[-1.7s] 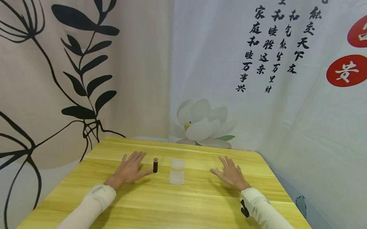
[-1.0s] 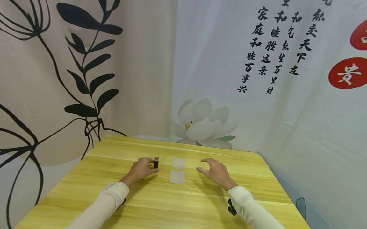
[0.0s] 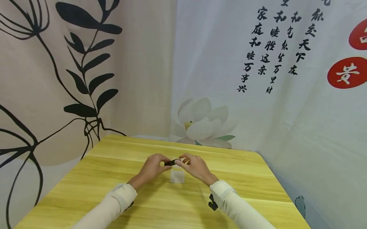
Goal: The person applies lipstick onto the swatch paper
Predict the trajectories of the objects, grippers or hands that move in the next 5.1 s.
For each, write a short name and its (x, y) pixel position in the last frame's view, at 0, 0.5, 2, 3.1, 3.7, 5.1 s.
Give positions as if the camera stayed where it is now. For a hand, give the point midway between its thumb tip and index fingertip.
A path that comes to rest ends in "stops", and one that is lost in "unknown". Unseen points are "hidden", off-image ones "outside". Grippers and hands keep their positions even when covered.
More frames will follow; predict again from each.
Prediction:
black lipstick tube: (168, 164) (171, 165) (174, 168) (170, 167) (165, 168) (177, 162)
black lipstick cap with metallic top: (175, 162) (178, 164) (182, 166) (200, 159) (222, 171) (224, 173)
left hand: (168, 166) (172, 167) (174, 170) (167, 170) (162, 171) (175, 163)
right hand: (174, 160) (174, 164) (177, 168) (196, 160) (217, 170) (174, 159)

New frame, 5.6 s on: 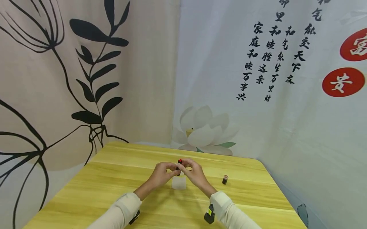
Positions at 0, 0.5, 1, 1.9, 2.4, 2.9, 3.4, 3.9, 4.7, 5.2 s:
left hand: (178, 170) (179, 171) (171, 164) (171, 162) (173, 162) (173, 163) (172, 164) (173, 167) stops
right hand: (175, 165) (176, 166) (183, 165) (182, 167) stops

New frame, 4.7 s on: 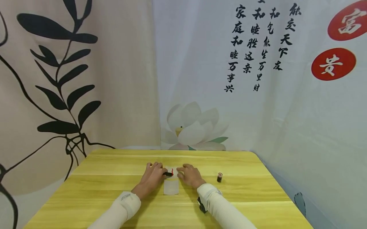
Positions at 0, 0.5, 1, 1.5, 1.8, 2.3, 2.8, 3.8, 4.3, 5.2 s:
black lipstick tube: (168, 174) (168, 172) (166, 169) (163, 175) (164, 180) (166, 182) (166, 183) (166, 189) (166, 190) (168, 167)
left hand: (163, 174) (163, 172) (161, 169) (157, 176) (159, 180) (161, 182) (160, 184) (161, 189) (161, 190) (163, 169)
right hand: (174, 171) (174, 171) (174, 170) (172, 182) (171, 186) (171, 187) (170, 188) (171, 187) (171, 188) (169, 169)

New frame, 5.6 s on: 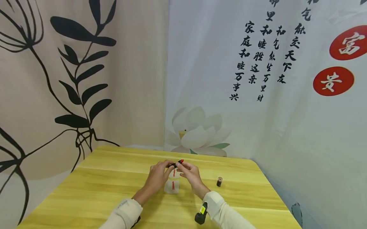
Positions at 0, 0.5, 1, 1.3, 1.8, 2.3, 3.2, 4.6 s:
black lipstick tube: (175, 165) (175, 167) (176, 167) (176, 167) (176, 167) (176, 167) (176, 168) (168, 170)
left hand: (172, 165) (173, 169) (173, 169) (174, 169) (175, 170) (175, 170) (175, 171) (165, 170)
right hand: (174, 163) (174, 164) (174, 164) (175, 165) (175, 166) (175, 165) (175, 166) (214, 183)

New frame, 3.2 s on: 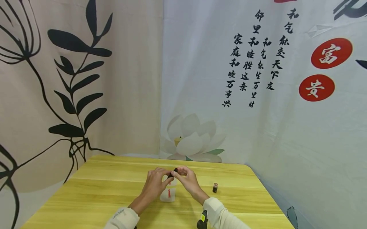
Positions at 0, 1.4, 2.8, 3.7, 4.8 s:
black lipstick tube: (172, 174) (164, 177) (173, 180) (171, 182) (199, 189)
black lipstick cap with metallic top: (215, 188) (215, 187) (179, 173) (177, 178) (200, 182)
left hand: (170, 177) (161, 177) (171, 182) (170, 184) (156, 187)
right hand: (171, 172) (210, 188) (175, 172) (172, 179) (196, 181)

